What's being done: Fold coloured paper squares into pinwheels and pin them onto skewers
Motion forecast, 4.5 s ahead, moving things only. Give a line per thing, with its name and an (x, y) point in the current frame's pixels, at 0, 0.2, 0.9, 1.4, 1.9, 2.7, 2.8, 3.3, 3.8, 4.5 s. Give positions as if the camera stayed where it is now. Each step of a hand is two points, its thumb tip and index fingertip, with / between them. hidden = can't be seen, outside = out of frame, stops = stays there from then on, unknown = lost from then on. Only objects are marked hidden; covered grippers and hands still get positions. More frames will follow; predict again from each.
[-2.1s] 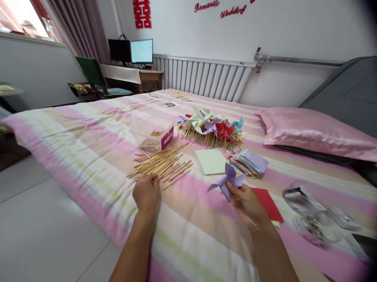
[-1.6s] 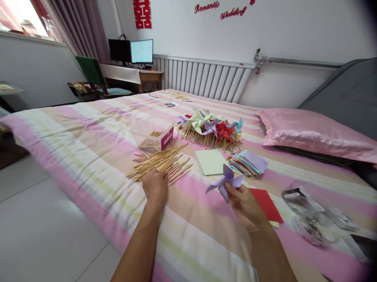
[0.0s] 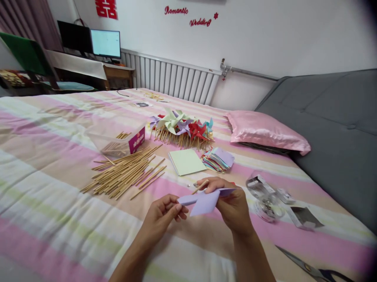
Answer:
purple paper pinwheel: (206, 201) (205, 199) (204, 200) (196, 200) (197, 201) (198, 199) (198, 196) (204, 195) (199, 178) (190, 173)
wooden skewer: (188, 196) (189, 196) (188, 199) (188, 194) (188, 195) (182, 199) (178, 202) (178, 204) (184, 198) (179, 192)
left hand: (186, 206)/(184, 209) (186, 207)/(184, 209) (186, 211)/(188, 218) (185, 210)/(189, 222) (182, 208)/(188, 217) (172, 205)/(181, 207) (172, 204)/(181, 208) (172, 205)/(181, 207) (181, 205)/(185, 213) (177, 202)/(181, 210)
right hand: (208, 193)/(206, 194) (209, 194)/(207, 192) (206, 194)/(204, 194) (197, 196)/(196, 196) (198, 197)/(198, 196) (197, 198)/(199, 186) (197, 198)/(197, 188) (201, 192)/(200, 191) (202, 183)/(203, 171) (198, 184)/(198, 183)

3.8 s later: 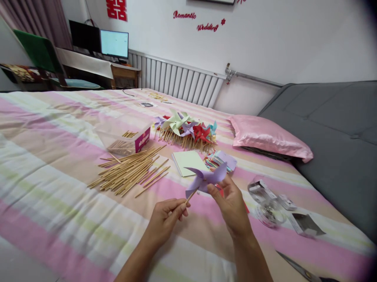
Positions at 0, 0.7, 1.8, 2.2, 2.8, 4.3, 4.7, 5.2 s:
purple paper pinwheel: (205, 179) (196, 173) (205, 185) (205, 185) (199, 178) (193, 174) (191, 172) (205, 181)
wooden skewer: (190, 197) (184, 192) (190, 198) (190, 199) (184, 194) (180, 195) (180, 191) (191, 198)
left hand: (186, 204)/(190, 212) (183, 201)/(186, 209) (186, 203)/(187, 209) (186, 204)/(187, 213) (180, 200)/(183, 206) (179, 197)/(182, 203) (178, 196)/(181, 202) (189, 204)/(191, 210)
right hand: (209, 184)/(209, 172) (204, 185)/(203, 184) (209, 182)/(210, 180) (210, 183)/(208, 182) (223, 178)/(219, 168) (215, 178)/(215, 175) (201, 184)/(201, 186) (205, 181)/(205, 180)

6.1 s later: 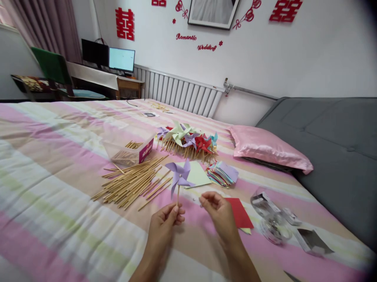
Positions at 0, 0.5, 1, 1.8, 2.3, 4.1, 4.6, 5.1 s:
purple paper pinwheel: (180, 175) (185, 176) (214, 140) (210, 143) hidden (213, 143) stops
wooden skewer: (178, 197) (181, 195) (209, 156) (206, 155) hidden hidden hidden hidden
red paper square with diagonal cuts: (239, 212) (239, 212) (239, 212) (239, 212) (239, 212) (235, 203) (239, 200) (240, 195)
left hand: (181, 206)/(183, 205) (182, 207)/(186, 204) (183, 210)/(183, 205) (185, 212)/(186, 209) (185, 213)/(185, 209) unknown
right hand: (199, 198)/(200, 197) (180, 203)/(178, 202) (205, 159)/(204, 162) (207, 157)/(211, 157) unknown

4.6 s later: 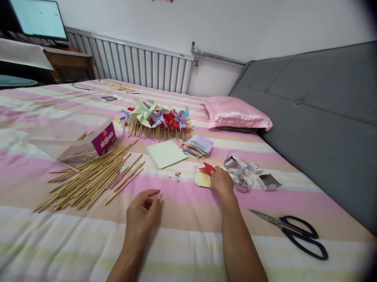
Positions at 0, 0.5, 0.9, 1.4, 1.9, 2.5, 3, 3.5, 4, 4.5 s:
red paper square with diagonal cuts: (209, 169) (200, 165) (154, 191) (157, 200) (153, 191) (152, 205) (154, 247) (149, 201) (142, 211) (147, 213)
right hand: (214, 172)/(212, 173) (207, 161)/(207, 158) (164, 182)/(162, 179) (169, 182)/(170, 178) (171, 181)/(176, 177) (169, 183)/(168, 177) (166, 212)/(161, 217) (174, 188)/(167, 191) (164, 201)/(162, 203) (161, 204)/(169, 207)

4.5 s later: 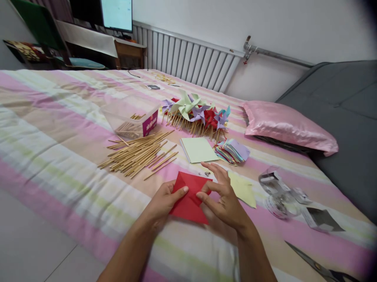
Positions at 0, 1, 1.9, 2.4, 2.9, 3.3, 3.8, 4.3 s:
red paper square with diagonal cuts: (191, 197) (191, 193) (189, 187) (193, 191) (194, 195) (183, 184) stops
left hand: (192, 186)/(197, 188) (194, 189)/(194, 185) (192, 184)/(190, 181) (195, 187)/(194, 186) (197, 190)/(194, 186) (184, 179)/(179, 177) (183, 180)/(180, 177) (186, 181)/(183, 178)
right hand: (198, 194)/(204, 200) (198, 190)/(204, 193) (194, 188)/(193, 182) (197, 187)/(196, 185) (197, 191)/(195, 189) (208, 196)/(204, 185) (192, 199)/(187, 198) (191, 188)/(193, 192)

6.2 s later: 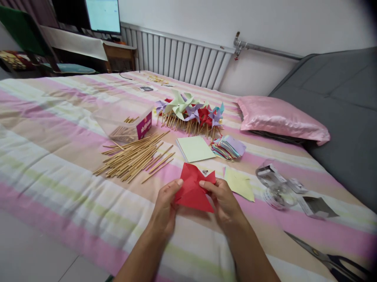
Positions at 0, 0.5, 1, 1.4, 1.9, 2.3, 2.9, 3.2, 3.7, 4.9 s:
red paper square with diagonal cuts: (194, 187) (196, 197) (187, 191) (175, 184) (179, 185) (184, 184) (185, 184) (181, 182) (189, 185) (188, 189)
left hand: (186, 181)/(190, 184) (196, 192)/(195, 194) (187, 184)/(184, 184) (175, 180)/(173, 180) (178, 181)/(178, 183) (183, 182)/(183, 179) (186, 184)/(185, 182) (180, 181)/(180, 180) (190, 184)/(191, 182) (188, 187)/(183, 191)
right hand: (199, 182)/(198, 185) (197, 193)/(198, 196) (201, 184)/(201, 174) (190, 207)/(180, 196) (182, 191)/(182, 194) (188, 183)/(188, 190) (188, 184)/(189, 190) (188, 185)/(200, 173) (192, 181)/(192, 188) (194, 189)/(198, 175)

